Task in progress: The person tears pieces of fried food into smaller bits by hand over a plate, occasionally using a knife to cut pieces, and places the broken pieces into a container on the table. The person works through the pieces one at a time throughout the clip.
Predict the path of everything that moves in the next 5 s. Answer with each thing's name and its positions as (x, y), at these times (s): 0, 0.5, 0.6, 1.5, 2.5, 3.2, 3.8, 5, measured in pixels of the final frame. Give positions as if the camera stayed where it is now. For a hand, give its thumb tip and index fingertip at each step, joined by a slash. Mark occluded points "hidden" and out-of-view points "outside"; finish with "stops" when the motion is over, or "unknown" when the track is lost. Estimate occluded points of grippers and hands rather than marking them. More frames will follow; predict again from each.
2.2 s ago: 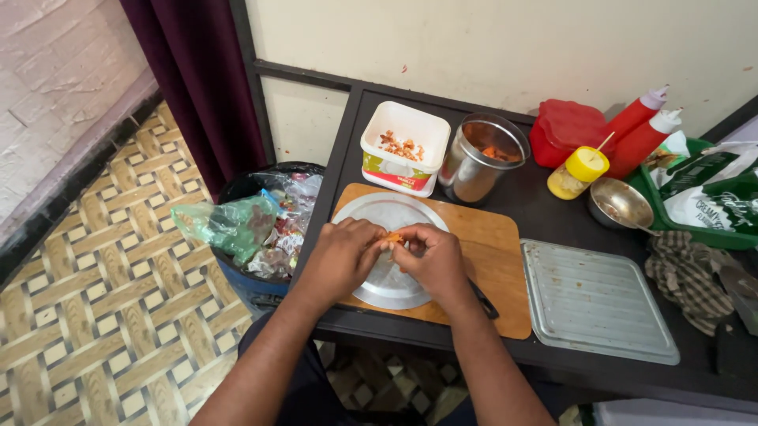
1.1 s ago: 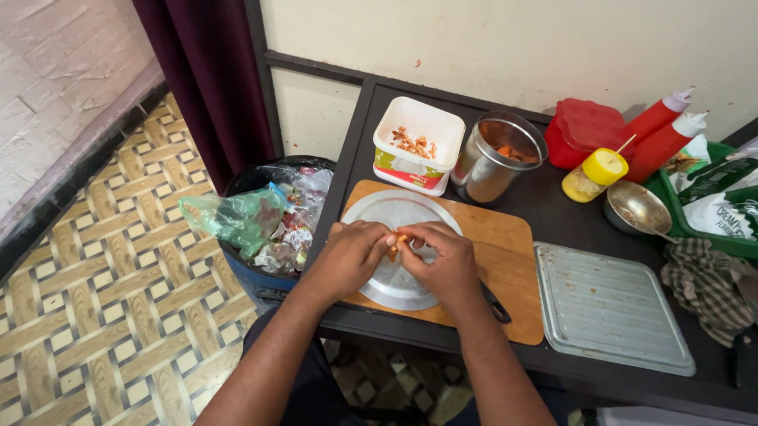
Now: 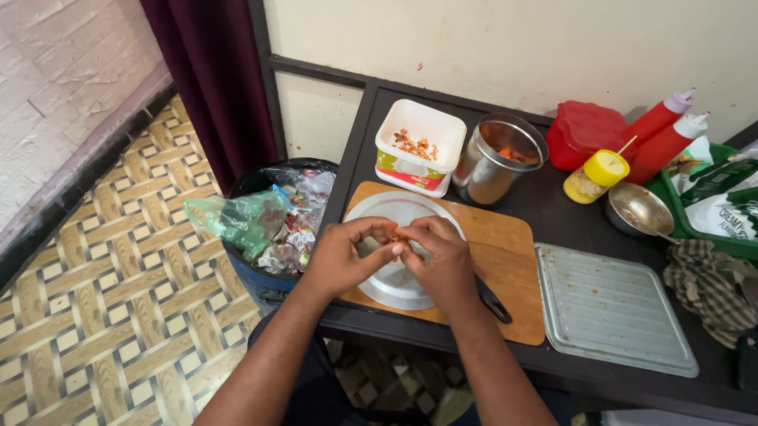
ragged orange fried food piece: hidden hidden hidden hidden hidden (413, 255) (415, 249) (387, 252)
left hand: (396, 245)/(394, 227) (390, 236)/(394, 231) (390, 236)/(393, 231) (296, 191)/(292, 177) (368, 240)/(377, 230) (369, 241)/(383, 229) (410, 256)/(407, 245) (401, 255)/(400, 227)
right hand: (398, 247)/(401, 231) (397, 243)/(401, 230) (398, 242)/(401, 231) (417, 233)/(409, 222) (409, 235)/(400, 225) (457, 257)/(454, 240) (418, 257)/(418, 240) (440, 256)/(434, 232)

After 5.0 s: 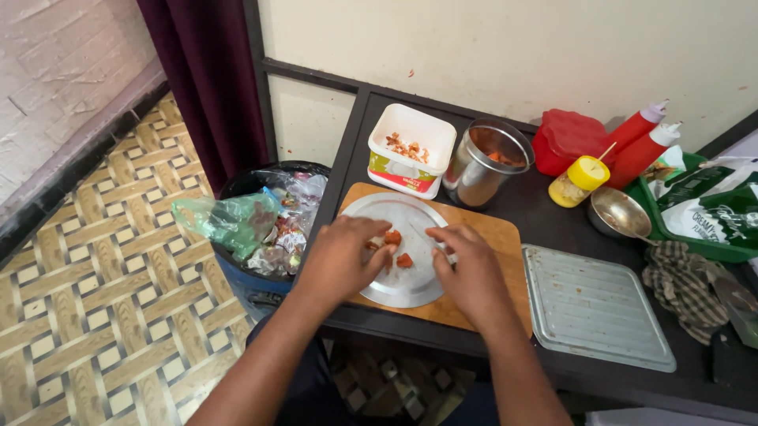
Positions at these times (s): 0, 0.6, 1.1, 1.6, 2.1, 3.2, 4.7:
black-handled knife: hidden (446, 262) (423, 278) (423, 288) (452, 286) (439, 287) (421, 275)
ragged orange fried food piece: (379, 251) (394, 254) (405, 256) (406, 255) hidden hidden (402, 250)
left hand: (393, 254)/(392, 227) (400, 263)/(398, 258) (407, 262)/(406, 254) (403, 259)/(400, 254) (411, 260)/(424, 247) (412, 256)/(411, 258) (398, 258)/(395, 252)
right hand: (431, 255)/(425, 232) (447, 284)/(453, 269) (433, 313)/(432, 279) (434, 334)/(435, 294) (470, 329)/(464, 287) (454, 335)/(454, 298) (435, 313)/(435, 280)

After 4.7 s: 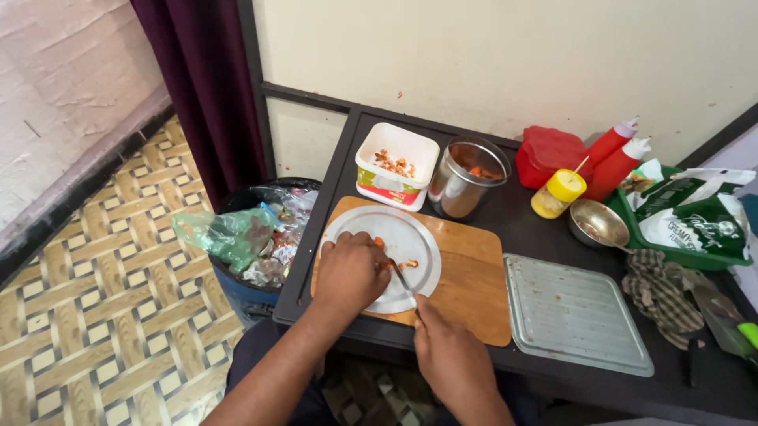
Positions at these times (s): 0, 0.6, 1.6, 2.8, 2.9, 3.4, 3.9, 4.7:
black-handled knife: (406, 289) (407, 300) (418, 305) (416, 298) (414, 297) (413, 308) (431, 295) (410, 295)
right hand: (419, 326)/(420, 294) (422, 343)/(423, 312) (429, 345)/(427, 307) (431, 336)/(427, 301) (427, 335)/(425, 302) (422, 346)/(422, 314) (439, 328)/(439, 296) (420, 333)/(421, 300)

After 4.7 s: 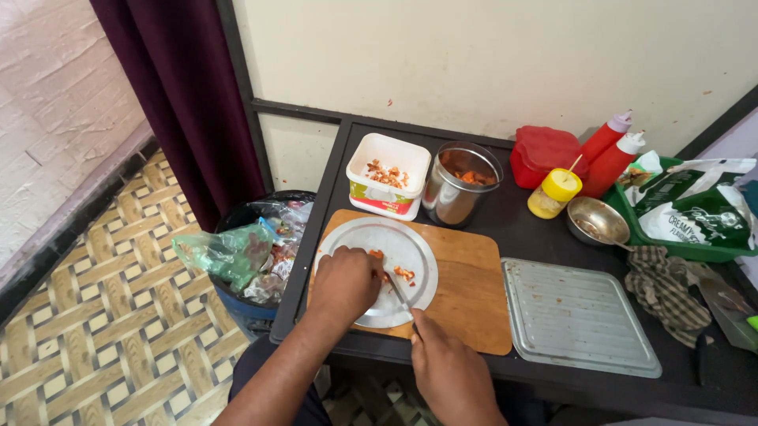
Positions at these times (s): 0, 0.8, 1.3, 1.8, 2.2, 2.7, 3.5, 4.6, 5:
black-handled knife: (404, 302) (431, 302) (422, 300) (412, 307) (397, 293) (419, 302) (448, 299) (406, 247) (406, 247)
ragged orange fried food piece: hidden hidden (363, 279) (382, 278) (379, 278) (378, 275) hidden (395, 269) (397, 267)
left hand: (375, 277)/(376, 278) (379, 269)/(392, 268) (364, 294)/(363, 269) (382, 285)/(380, 276) (379, 287)/(376, 278) (373, 289)/(375, 270) (393, 275)/(388, 273) (398, 278)/(397, 275) (397, 278)/(401, 269)
right hand: (415, 339)/(416, 306) (442, 336)/(439, 302) (427, 326)/(427, 298) (425, 341)/(419, 305) (412, 334)/(409, 301) (435, 340)/(430, 305) (453, 320)/(453, 287) (403, 281)/(403, 269) (406, 278)/(409, 265)

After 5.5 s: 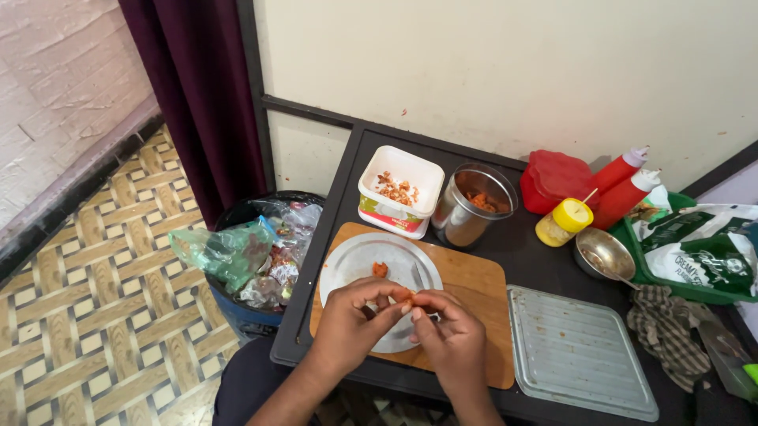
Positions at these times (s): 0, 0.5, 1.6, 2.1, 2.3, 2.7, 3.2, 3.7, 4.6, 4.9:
ragged orange fried food piece: (407, 301) (410, 309) (392, 300) (393, 301) (395, 309) (391, 303) (392, 308) (397, 311) (363, 290) (360, 297)
left hand: (404, 308)/(405, 294) (406, 319)/(414, 303) (387, 303)/(389, 310) (378, 302)/(384, 300) (390, 315)/(393, 311) (390, 312)/(394, 312) (385, 312)/(392, 320) (393, 315)/(398, 324) (366, 311)/(361, 319) (359, 307)/(358, 303)
right hand: (416, 312)/(414, 299) (415, 317)/(412, 308) (399, 315)/(400, 298) (404, 313)/(407, 294) (403, 318)/(405, 295) (402, 312)/(403, 295) (397, 316)/(396, 303) (400, 317)/(399, 301) (405, 314)/(402, 297) (405, 302)/(394, 289)

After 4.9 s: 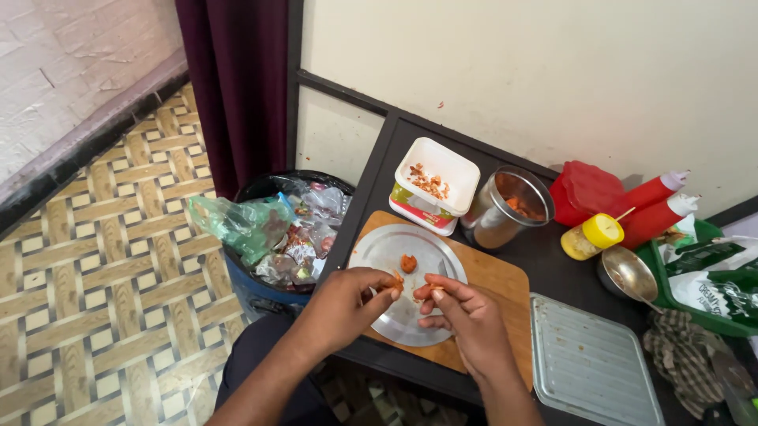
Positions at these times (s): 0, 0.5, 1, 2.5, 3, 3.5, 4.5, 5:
ragged orange fried food piece: (397, 284) (346, 268) (322, 256) (446, 300) (439, 325) (434, 293) (434, 282) (436, 293)
left hand: (396, 294)/(393, 290) (352, 280)/(359, 274) (320, 265)/(319, 249) (443, 306)/(448, 304) (435, 326)/(441, 328) (429, 306)/(435, 301) (437, 295)/(436, 276) (425, 299)/(430, 291)
right hand: (437, 294)/(425, 279) (388, 258)/(385, 239) (344, 259)/(342, 240) (452, 307)/(449, 299) (447, 321)/(439, 313) (432, 300)/(437, 285) (440, 289)/(437, 276) (438, 301)/(438, 279)

